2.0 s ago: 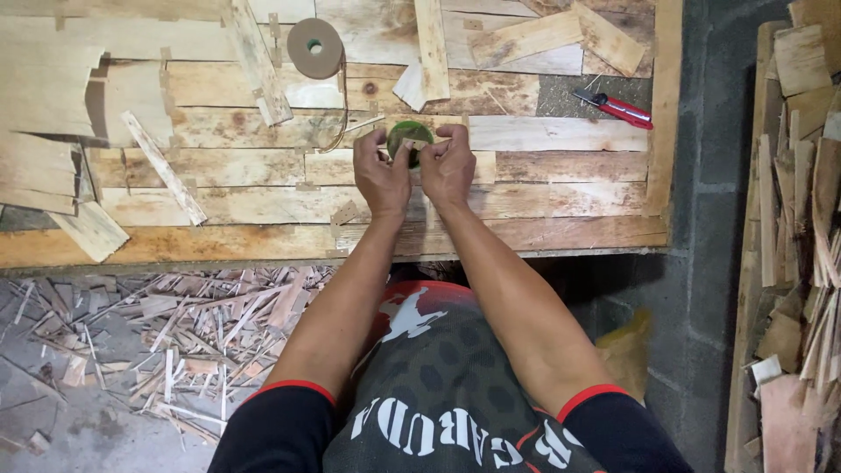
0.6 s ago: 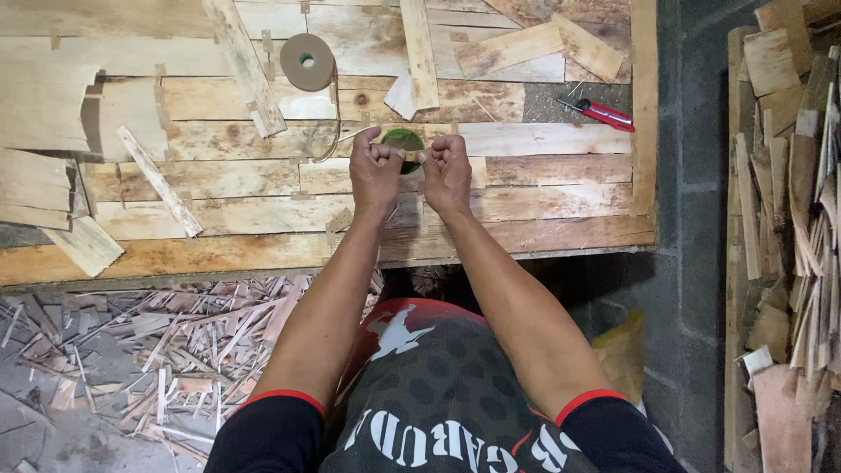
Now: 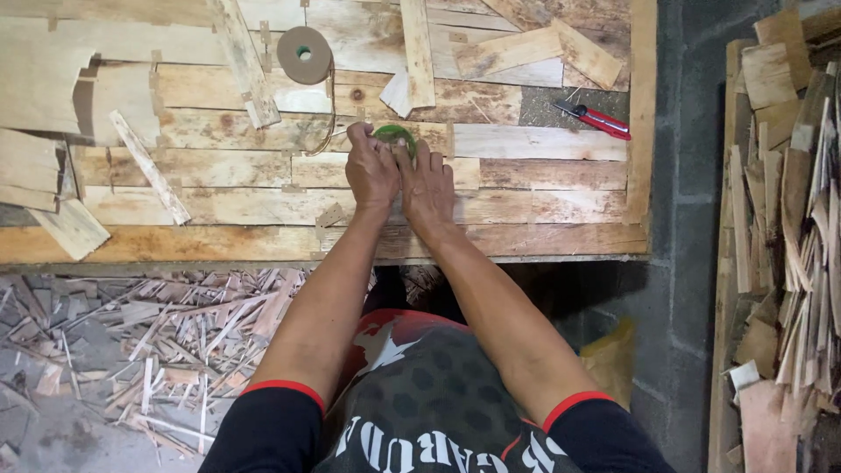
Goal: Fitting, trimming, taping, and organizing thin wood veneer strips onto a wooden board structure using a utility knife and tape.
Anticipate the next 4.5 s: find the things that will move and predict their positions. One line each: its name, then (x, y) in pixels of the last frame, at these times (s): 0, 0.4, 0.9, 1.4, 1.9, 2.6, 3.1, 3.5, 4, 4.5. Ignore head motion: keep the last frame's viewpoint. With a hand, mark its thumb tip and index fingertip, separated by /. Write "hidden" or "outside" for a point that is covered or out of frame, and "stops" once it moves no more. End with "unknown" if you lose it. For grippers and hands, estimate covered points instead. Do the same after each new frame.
short piece of brown paper tape: (394, 145) (393, 147) (493, 212) (569, 208) (559, 206) (557, 203) (556, 201) (555, 196) (552, 200) (546, 197)
left hand: (382, 144)/(368, 127) (378, 149)/(359, 137) (482, 210)/(465, 200) (556, 238)/(552, 212) (557, 240)/(549, 208) (564, 238)/(552, 200) (558, 236)/(547, 199) (553, 230)/(547, 199) (547, 229)/(546, 204) (545, 234)/(542, 205)
right hand: (414, 180)/(399, 142) (431, 183)/(416, 142) (498, 206)/(495, 209) (581, 193)/(581, 193) (557, 194)/(559, 191) (554, 193)/(558, 192) (551, 190)/(564, 182) (546, 184)/(567, 182) (548, 187)/(565, 185) (541, 183)/(562, 187)

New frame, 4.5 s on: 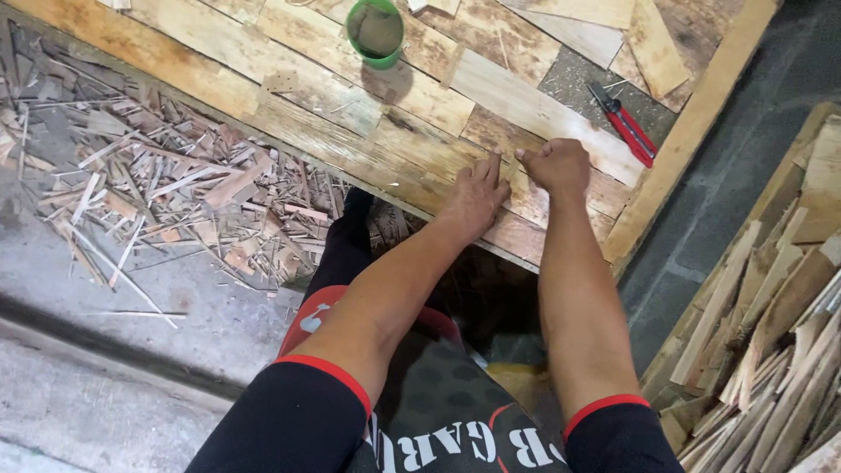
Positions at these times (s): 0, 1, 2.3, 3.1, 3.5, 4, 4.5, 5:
short piece of brown paper tape: hidden hidden hidden hidden (276, 83) (318, 66) (348, 36) (365, 35)
left hand: (491, 212)/(503, 179) (497, 225)/(500, 164) (384, 160)/(386, 145) (274, 91)/(273, 95) (271, 76)/(275, 79) (309, 65)/(311, 54) (320, 31)/(326, 2) (363, 30)/(338, 14)
right hand: (515, 155)/(536, 170) (513, 176)/(539, 161) (506, 191)/(529, 169) (427, 179)/(437, 160) (376, 153)/(381, 135) (317, 74)/(324, 71) (367, 41)/(374, 32) (375, 40)/(392, 31)

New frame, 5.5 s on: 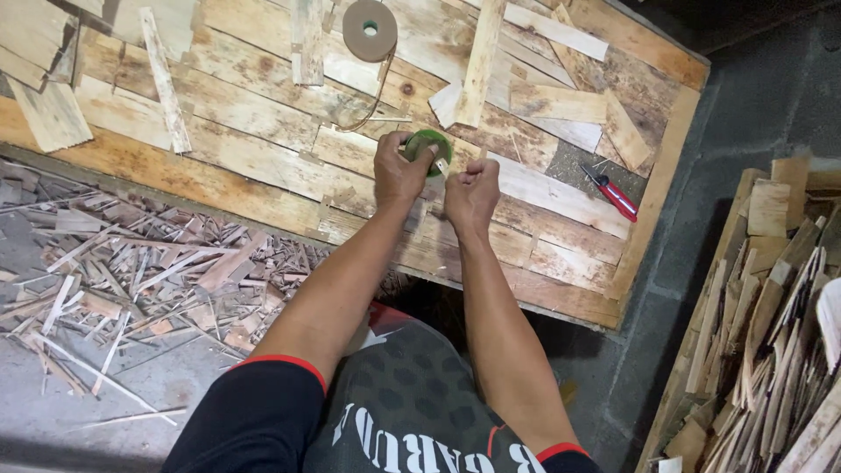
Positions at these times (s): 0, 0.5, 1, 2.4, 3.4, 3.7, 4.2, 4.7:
short piece of brown paper tape: (442, 166) (445, 161) (438, 151) (442, 190) (528, 241) (527, 219) stops
left hand: (434, 150)/(412, 137) (437, 155)/(431, 132) (427, 147)/(412, 116) (430, 189)/(430, 180) (508, 253)/(510, 233) (517, 257)/(517, 220) (521, 258)/(514, 217) (532, 261)/(521, 213)
right hand: (456, 175)/(471, 170) (452, 164)/(468, 158) (456, 176)/(446, 156) (444, 193)/(458, 180) (545, 236)/(540, 237) (536, 215)/(538, 216) (528, 201)/(530, 204) (527, 202)/(530, 205)

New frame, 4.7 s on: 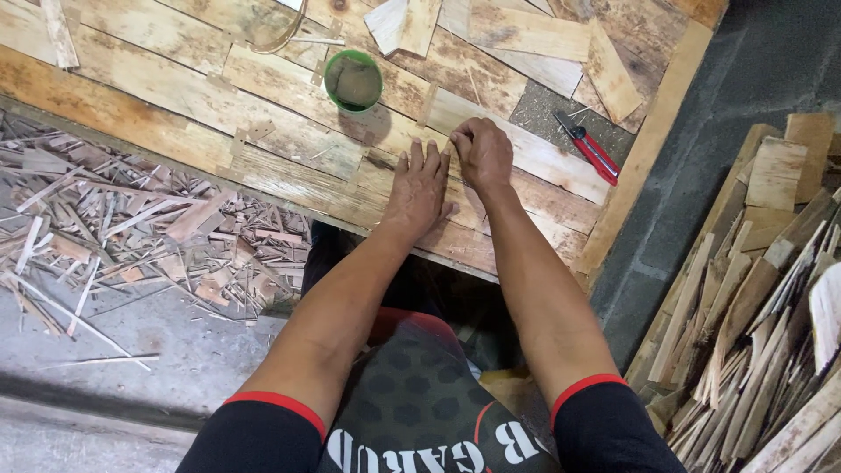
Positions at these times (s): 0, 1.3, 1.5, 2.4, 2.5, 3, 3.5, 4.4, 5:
left hand: (456, 207)/(444, 148) (452, 201)/(442, 147) (453, 202)/(441, 148) (450, 205)/(437, 146) (444, 202)/(437, 144) (439, 205)/(437, 144) (445, 201)/(441, 146) (440, 207)/(438, 153) (348, 257)/(353, 216)
right hand: (454, 135)/(459, 139) (452, 127)/(476, 131) (452, 121)/(474, 130) (447, 136)/(479, 127) (448, 137)/(476, 127) (451, 144)/(475, 122) (447, 128)/(475, 125) (452, 164)/(474, 123) (438, 162)/(450, 135)

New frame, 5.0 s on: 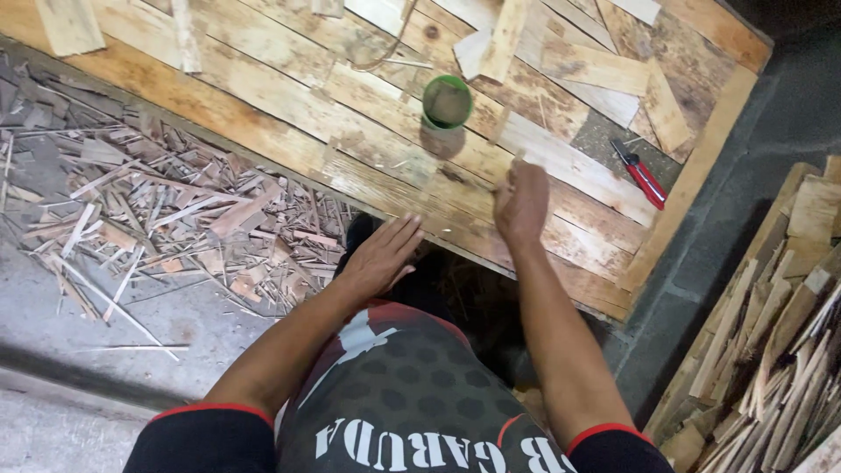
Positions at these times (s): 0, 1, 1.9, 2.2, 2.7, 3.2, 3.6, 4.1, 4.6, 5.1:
short piece of brown paper tape: (352, 141) (345, 145) (443, 129) (450, 125) (437, 115) (439, 122) (442, 135) (446, 120) (436, 114) (433, 112)
left hand: (411, 269)/(421, 232) (318, 201)/(314, 192) (440, 123)/(439, 117) (430, 129)/(441, 98) (443, 121)/(416, 90) (439, 118)/(423, 99) (433, 109)/(417, 96) (440, 119)/(438, 86) (427, 109)/(420, 84) (423, 104)/(410, 81)
right hand: (498, 187)/(513, 164) (352, 148)/(354, 142) (448, 131)/(450, 128) (458, 134)/(470, 119) (451, 123)/(470, 116) (455, 135)/(471, 127) (453, 147)/(475, 140) (455, 128)/(474, 117) (464, 131)/(471, 116) (435, 155)/(438, 109)

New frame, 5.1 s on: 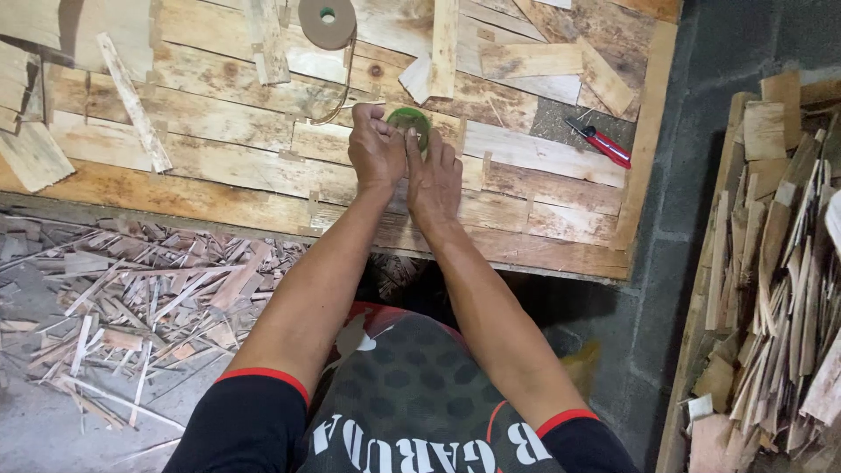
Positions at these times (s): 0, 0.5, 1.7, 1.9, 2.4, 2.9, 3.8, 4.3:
short piece of brown paper tape: (409, 134) (400, 134) (467, 213) (487, 204) (482, 196) stops
left hand: (396, 129)/(379, 111) (389, 130)/(371, 114) (460, 222)/(449, 210) (463, 229)/(468, 211) (471, 223)/(474, 195) stops
right hand: (420, 171)/(412, 130) (425, 184)/(413, 130) (486, 205)/(485, 208) (503, 201)/(503, 199) (491, 191)/(493, 189) (490, 191)/(494, 188) (487, 189)/(499, 181) (480, 189)/(504, 181)

